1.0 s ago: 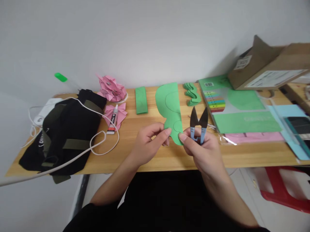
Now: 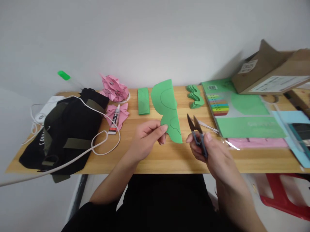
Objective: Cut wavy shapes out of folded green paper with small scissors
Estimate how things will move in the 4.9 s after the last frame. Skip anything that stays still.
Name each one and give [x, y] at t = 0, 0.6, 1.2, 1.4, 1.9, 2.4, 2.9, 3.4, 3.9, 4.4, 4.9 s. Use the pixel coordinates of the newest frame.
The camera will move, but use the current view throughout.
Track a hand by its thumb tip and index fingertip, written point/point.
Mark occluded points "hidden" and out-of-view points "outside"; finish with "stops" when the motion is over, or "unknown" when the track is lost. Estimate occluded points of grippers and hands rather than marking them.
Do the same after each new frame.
folded green paper with drawn curves: [167, 109] [169, 109] [169, 109] [169, 110] [168, 110] [169, 111] [168, 111] [169, 110] [169, 109] [169, 110] [176, 120]
small blue-handled scissors: [197, 133] [191, 148] [191, 147] [190, 147] [190, 145] [191, 145] [190, 144] [190, 145] [191, 145] [192, 145] [235, 122]
left hand: [169, 126]/[164, 141] [168, 125]/[163, 143] [167, 125]/[162, 143] [168, 125]/[162, 144] [168, 125]/[163, 144] [169, 126]/[164, 144] [168, 126]/[165, 145] [169, 127]/[166, 146] [168, 128]/[167, 147] [169, 127]/[165, 144] [169, 133]/[158, 149]
right hand: [205, 131]/[188, 143] [193, 143]/[191, 163] [192, 141]/[190, 161] [192, 142]/[190, 162] [191, 140]/[196, 165] [193, 141]/[197, 166] [192, 141]/[196, 165] [192, 142]/[198, 166] [193, 143]/[201, 169] [195, 144]/[200, 169] [241, 120]/[220, 138]

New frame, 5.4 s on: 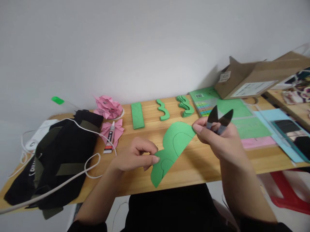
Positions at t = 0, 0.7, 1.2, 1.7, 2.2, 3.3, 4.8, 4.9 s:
folded green paper with drawn curves: [172, 148] [173, 148] [174, 146] [173, 146] [169, 144] [158, 119] [140, 70] [141, 70]
small blue-handled scissors: [218, 124] [216, 118] [211, 115] [210, 115] [200, 118] [199, 129] [171, 88] [173, 88]
left hand: [162, 159]/[143, 171] [163, 159]/[146, 170] [163, 158]/[149, 170] [163, 158]/[149, 171] [159, 154]/[144, 163] [165, 124]/[169, 137] [149, 69]/[158, 90] [149, 70]/[159, 90]
right hand: [192, 125]/[197, 133] [190, 125]/[192, 135] [188, 125]/[192, 137] [187, 126]/[191, 137] [184, 129]/[191, 139] [197, 128]/[184, 133] [171, 79]/[165, 103] [173, 81]/[166, 104]

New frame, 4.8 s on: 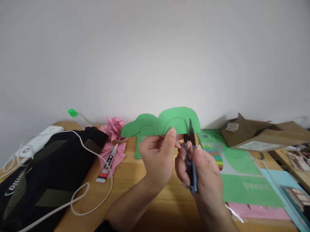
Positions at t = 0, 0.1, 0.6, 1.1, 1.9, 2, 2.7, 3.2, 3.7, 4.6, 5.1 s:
folded green paper with drawn curves: [165, 124] [165, 124] [166, 125] [166, 125] [169, 123] [168, 123] [170, 121] [171, 121] [160, 114] [188, 128] [185, 129]
small blue-handled scissors: [191, 151] [193, 151] [194, 152] [194, 153] [197, 155] [197, 155] [201, 157] [202, 158] [201, 167] [247, 143] [246, 141]
left hand: [173, 127]/[177, 147] [173, 128]/[179, 147] [174, 129]/[181, 149] [174, 130]/[182, 151] [177, 129]/[183, 151] [176, 129]/[183, 150] [181, 128]/[182, 150] [178, 128]/[182, 149] [165, 119]/[167, 139] [190, 134]/[185, 154] [193, 136]/[190, 158]
right hand: [193, 144]/[183, 163] [195, 145]/[183, 163] [196, 146]/[189, 171] [195, 147]/[192, 174] [197, 149]/[195, 177] [197, 149]/[195, 177] [203, 152]/[196, 176] [204, 152]/[199, 178] [208, 159]/[205, 185] [211, 141]/[215, 151] [211, 139]/[214, 147]

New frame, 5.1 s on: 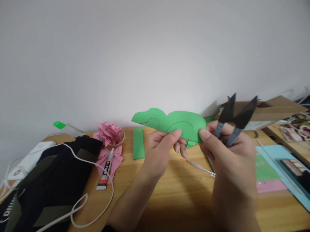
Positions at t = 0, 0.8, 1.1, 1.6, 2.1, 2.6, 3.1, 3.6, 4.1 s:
folded green paper with drawn curves: [172, 122] [149, 118] [154, 122] [155, 123] [157, 126] stops
small blue-handled scissors: [232, 124] [188, 147] [188, 144] [187, 144] [188, 142] stops
left hand: [180, 128]/[180, 151] [163, 119]/[169, 140] [163, 123]/[170, 148] [165, 125]/[169, 152] [166, 128]/[174, 151] [168, 126]/[180, 145] [167, 127]/[177, 151] stops
right hand: [199, 129]/[203, 136] [186, 137]/[179, 161] [188, 132]/[180, 156] [187, 132]/[178, 156] [190, 131]/[183, 157] [193, 131]/[185, 156] [191, 133]/[184, 158] stops

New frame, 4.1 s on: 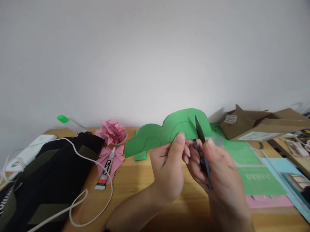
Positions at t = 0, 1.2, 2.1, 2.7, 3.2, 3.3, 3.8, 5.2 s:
left hand: [180, 133]/[189, 158] [181, 134]/[189, 163] [182, 132]/[195, 158] [183, 132]/[193, 158] [183, 132]/[187, 162] [182, 132]/[186, 162] [182, 132]/[184, 162] [181, 134]/[173, 162]
right hand: [204, 140]/[197, 166] [206, 140]/[192, 166] [206, 139]/[204, 170] [207, 139]/[202, 170] [209, 139]/[208, 169] [209, 140]/[210, 171] [207, 138]/[208, 168] [208, 139]/[210, 170]

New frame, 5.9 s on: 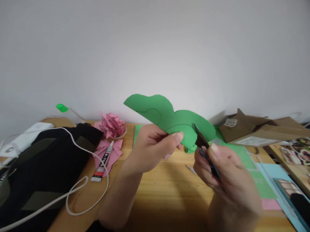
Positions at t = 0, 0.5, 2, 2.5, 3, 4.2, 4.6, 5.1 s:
folded green paper with drawn curves: [173, 122] [175, 123] [175, 124] [174, 124] [174, 124] [172, 123] [172, 124] [165, 119]
small blue-handled scissors: [205, 149] [208, 150] [205, 150] [204, 151] [204, 151] [201, 152] [201, 155] [234, 161]
left hand: [181, 132]/[175, 154] [184, 134]/[178, 154] [185, 137]/[177, 155] [183, 138]/[175, 154] [183, 137]/[174, 153] [182, 141]/[169, 153] [181, 142]/[168, 156] [172, 131]/[162, 145]
right hand: [210, 143]/[213, 175] [214, 142]/[212, 175] [212, 145]/[217, 175] [211, 145]/[215, 176] [210, 145]/[213, 175] [206, 147]/[215, 177] [206, 151]/[215, 180] [238, 146]/[229, 175]

